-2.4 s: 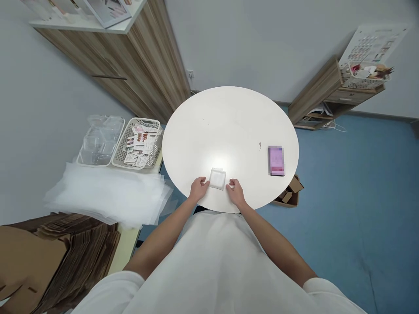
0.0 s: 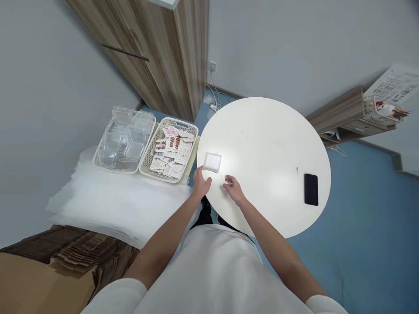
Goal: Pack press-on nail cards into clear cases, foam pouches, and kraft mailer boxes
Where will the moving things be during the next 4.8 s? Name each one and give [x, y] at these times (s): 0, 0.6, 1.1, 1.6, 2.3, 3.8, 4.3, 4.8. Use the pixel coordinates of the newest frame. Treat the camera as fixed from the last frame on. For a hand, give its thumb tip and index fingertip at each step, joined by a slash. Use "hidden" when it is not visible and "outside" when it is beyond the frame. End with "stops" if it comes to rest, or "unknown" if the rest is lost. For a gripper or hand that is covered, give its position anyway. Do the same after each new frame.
kraft mailer box: [36, 286] [36, 286] [36, 286] [36, 286] [39, 291] [137, 204] [250, 187] [260, 185]
left hand: [210, 179]/[203, 166] [218, 200]/[215, 191] [197, 226]/[194, 218] [110, 289]/[98, 282] [76, 311]/[87, 296] [103, 277]/[82, 266] [222, 207]/[221, 197] [244, 199]/[238, 188]
right hand: [225, 185]/[226, 177] [243, 205]/[240, 198] [215, 213]/[212, 209] [128, 260]/[125, 241] [62, 278]/[70, 267] [173, 229]/[175, 206] [283, 209]/[282, 196] [282, 207]/[282, 196]

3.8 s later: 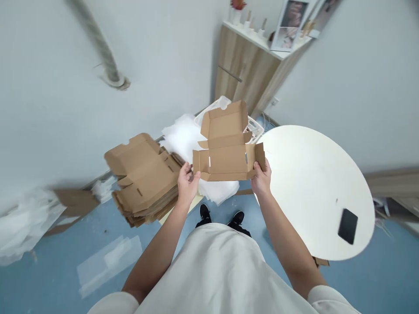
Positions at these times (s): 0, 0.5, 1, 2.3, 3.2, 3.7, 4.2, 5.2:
kraft mailer box: [227, 147] [297, 185] [299, 196] [301, 198] [303, 196] [300, 195] [296, 192] [296, 192]
left hand: [199, 173]/[187, 163] [269, 185]/[269, 179] [283, 195]/[280, 184] [290, 209]/[303, 194] [292, 210]/[304, 196] [292, 209]/[302, 195] [274, 191]/[273, 183] [277, 191]/[278, 187]
right hand: [256, 163]/[258, 154] [324, 210]/[323, 203] [315, 222]/[316, 215] [321, 215]/[319, 210] [316, 215]/[320, 208] [301, 216]/[310, 202] [297, 216]/[309, 201] [291, 218]/[306, 200]

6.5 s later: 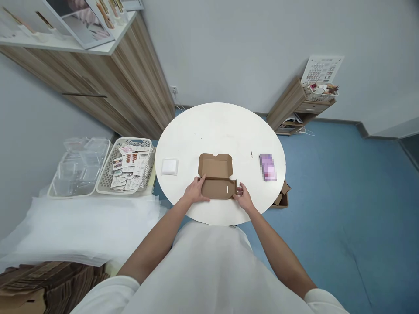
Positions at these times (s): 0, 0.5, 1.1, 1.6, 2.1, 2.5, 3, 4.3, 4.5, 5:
small clear plastic case: [170, 167] [170, 167] [170, 167] [170, 167] [170, 167] [172, 169] [212, 179] [223, 182] stops
kraft mailer box: [217, 177] [217, 176] [218, 176] [222, 173] [223, 171] [223, 171] [223, 171] [221, 170] [221, 171] [221, 180]
left hand: [210, 201]/[206, 174] [213, 201]/[207, 175] [208, 197]/[202, 181] [207, 193]/[204, 182] [165, 173]/[160, 168] [167, 173]/[166, 168] [204, 185]/[204, 177] [202, 162]/[207, 165] [198, 165]/[207, 166] [199, 172]/[208, 177]
right hand: [234, 194]/[240, 183] [227, 191]/[231, 182] [232, 192]/[232, 187] [233, 189]/[237, 184] [179, 176]/[182, 168] [177, 173]/[179, 166] [217, 187]/[218, 179] [243, 161]/[232, 162] [244, 162]/[234, 163] [245, 169]/[235, 173]

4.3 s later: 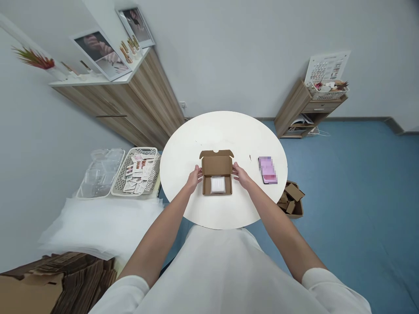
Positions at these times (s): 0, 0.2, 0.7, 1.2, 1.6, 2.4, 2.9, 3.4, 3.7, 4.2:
kraft mailer box: [217, 174] [217, 174] [218, 182] [218, 185] stops
left hand: [197, 166]/[204, 169] [193, 168]/[204, 170] [193, 175]/[205, 180] [205, 185]/[203, 185] [205, 191]/[200, 185] [203, 204]/[203, 189] [204, 190]/[203, 183] [203, 187]/[202, 181] [203, 187]/[202, 179] [199, 183]/[200, 181]
right hand: [236, 163]/[228, 165] [237, 164]/[229, 166] [238, 171]/[230, 176] [229, 183]/[230, 184] [230, 188]/[233, 182] [233, 201]/[231, 187] [233, 185]/[231, 180] [230, 180]/[228, 182] stops

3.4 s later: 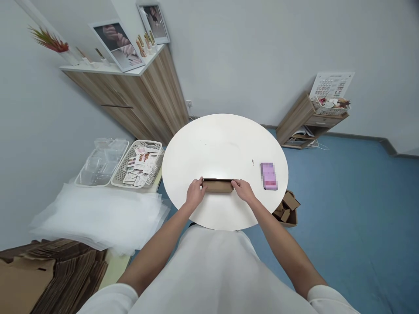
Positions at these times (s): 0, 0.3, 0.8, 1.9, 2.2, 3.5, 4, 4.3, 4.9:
kraft mailer box: [218, 186] [218, 186] [218, 187] [226, 202] [226, 202] [291, 211] [293, 202] stops
left hand: [206, 186]/[204, 180] [206, 186]/[205, 178] [203, 181]/[203, 179] [206, 206]/[205, 196] [204, 200]/[204, 193] [319, 210]/[310, 199] [276, 216]/[275, 210] [218, 198]/[216, 190] [162, 214]/[162, 207]
right hand: [234, 182]/[231, 184] [233, 181]/[231, 179] [234, 183]/[232, 181] [229, 211]/[236, 201] [235, 208]/[239, 200] unknown

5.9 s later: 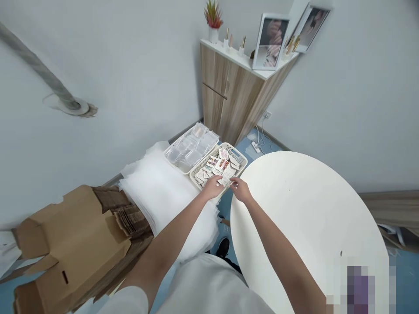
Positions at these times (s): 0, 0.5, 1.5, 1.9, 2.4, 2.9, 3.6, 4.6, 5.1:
card of red-brown press-on nails: [222, 164] [224, 167] [213, 168] [227, 184] [280, 246] [312, 294] [307, 290] [271, 245] [243, 211]
left hand: [223, 186]/[223, 177] [226, 179]/[222, 168] [211, 175]/[207, 164] [221, 186]/[218, 178] [272, 252]/[267, 246] [310, 285]/[306, 280] [309, 289]/[299, 282] [266, 253]/[269, 232] [238, 216]/[240, 201]
right hand: [232, 186]/[229, 180] [227, 170]/[226, 162] [216, 172]/[219, 164] [234, 186]/[235, 181] [294, 259]/[292, 248] [331, 303]/[321, 290] outside/[320, 304] [276, 263]/[285, 245] [243, 220]/[251, 208]

